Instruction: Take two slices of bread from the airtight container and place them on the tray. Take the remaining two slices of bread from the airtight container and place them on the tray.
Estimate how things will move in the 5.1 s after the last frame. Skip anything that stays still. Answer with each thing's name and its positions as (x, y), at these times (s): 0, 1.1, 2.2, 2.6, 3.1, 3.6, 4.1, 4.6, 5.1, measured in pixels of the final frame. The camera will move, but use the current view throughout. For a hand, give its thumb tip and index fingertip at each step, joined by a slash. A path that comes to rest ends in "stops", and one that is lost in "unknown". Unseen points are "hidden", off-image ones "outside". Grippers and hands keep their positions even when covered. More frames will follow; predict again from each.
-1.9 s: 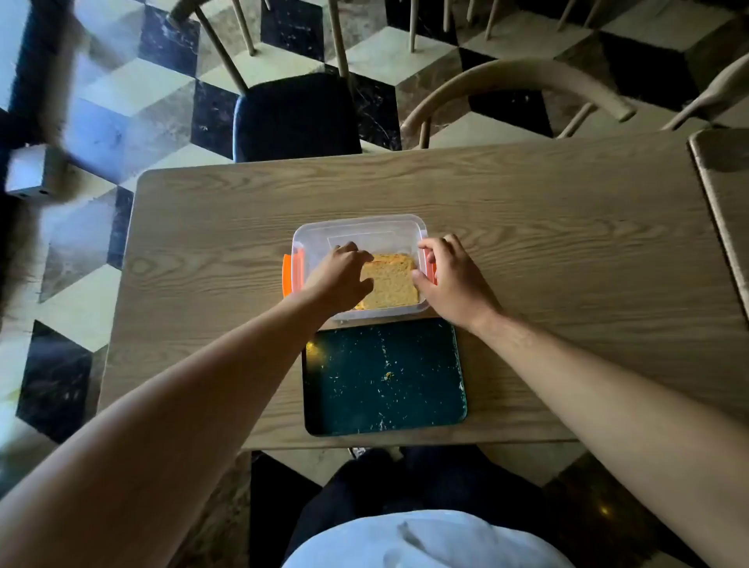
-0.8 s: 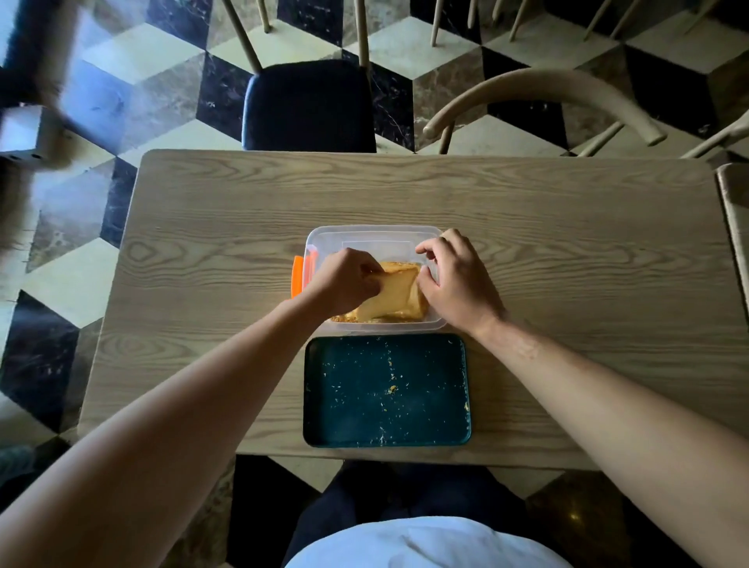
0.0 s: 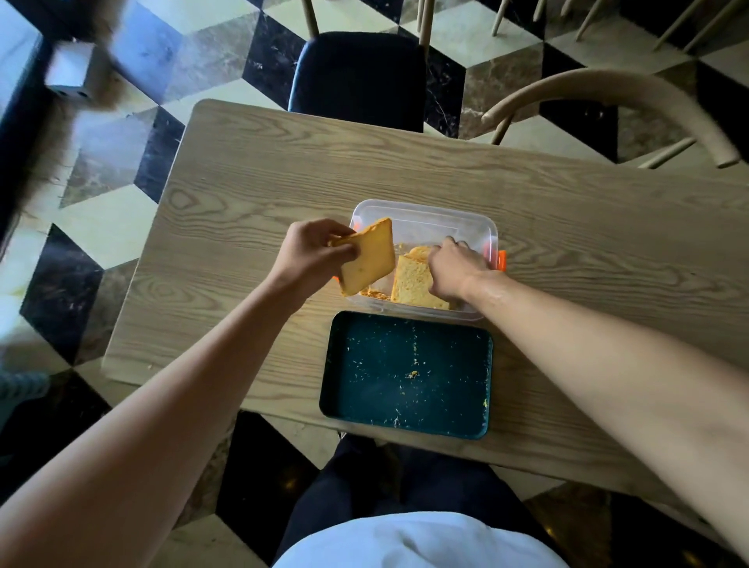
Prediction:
slice of bread: (364, 255) (340, 357) (373, 349) (376, 349) (373, 345) (367, 337) stops
slice of bread: (419, 285) (439, 376) (454, 360) (452, 357) (450, 356) (456, 351) stops
left hand: (357, 253)/(355, 239) (321, 345)/(326, 335) (370, 334)/(365, 326) (375, 356)/(355, 321) (388, 389)/(410, 356) (387, 369)/(395, 344) (425, 315)/(430, 302) (417, 281)/(421, 258) (417, 282)/(417, 271)
right hand: (438, 283)/(439, 270) (456, 387)/(458, 378) (463, 349)/(469, 340) (467, 364)/(483, 335) (448, 398)/(439, 354) (451, 381)/(452, 347) (451, 321)/(448, 313) (482, 284)/(478, 271) (478, 275)/(474, 263)

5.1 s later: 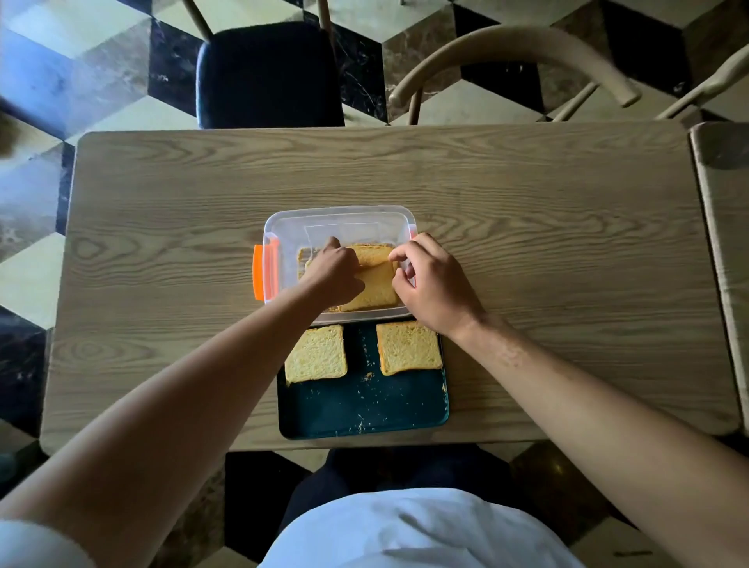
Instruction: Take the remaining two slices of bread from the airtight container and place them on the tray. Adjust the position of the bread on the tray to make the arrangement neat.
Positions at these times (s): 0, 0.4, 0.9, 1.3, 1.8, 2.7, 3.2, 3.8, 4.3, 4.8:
slice of bread: (366, 285) (323, 272) (299, 266) (298, 268) (291, 272) (304, 424) (323, 415) (324, 419) (316, 413) (316, 417)
brown heel slice of bread: hidden (359, 278) (357, 272) (357, 285) (359, 276) (409, 403) (413, 392) (404, 400) (396, 397) (396, 393)
left hand: (352, 285)/(352, 273) (300, 281)/(312, 274) (285, 281)/(290, 265) (286, 279)/(289, 262) (278, 275)/(282, 254) (293, 407)/(297, 400) (310, 403)/(314, 397) (316, 400)/(319, 389) (312, 415)/(307, 376) (353, 423)/(348, 387)
right hand: (402, 270)/(396, 258) (382, 263)/(373, 259) (371, 257)/(379, 248) (375, 274)/(373, 252) (370, 274)/(370, 262) (415, 405)/(418, 393) (420, 408)/(427, 408) (395, 413)/(396, 418) (396, 435)/(395, 448) (374, 408)/(378, 370)

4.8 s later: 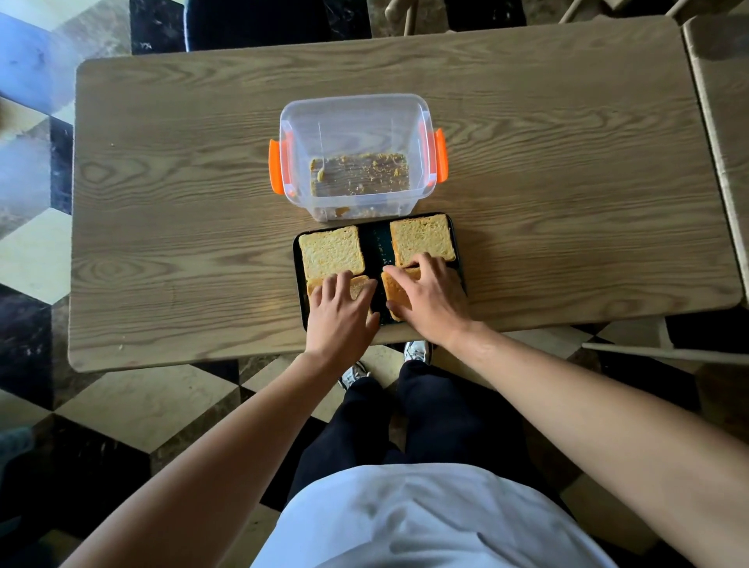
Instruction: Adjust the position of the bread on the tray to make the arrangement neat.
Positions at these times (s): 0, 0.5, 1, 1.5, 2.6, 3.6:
brown heel slice of bread: (413, 292) (423, 291) (424, 291) (425, 290) (436, 288) (436, 288)
left hand: (375, 313)/(367, 282) (371, 316)/(361, 286) (418, 286)/(399, 272) (415, 279)/(400, 277) (328, 250)/(318, 245) (306, 300)/(298, 294)
right hand: (393, 304)/(394, 267) (404, 299)/(399, 267) (447, 288)/(457, 271) (449, 291)/(459, 272) (370, 267)/(373, 245) (354, 309)/(367, 280)

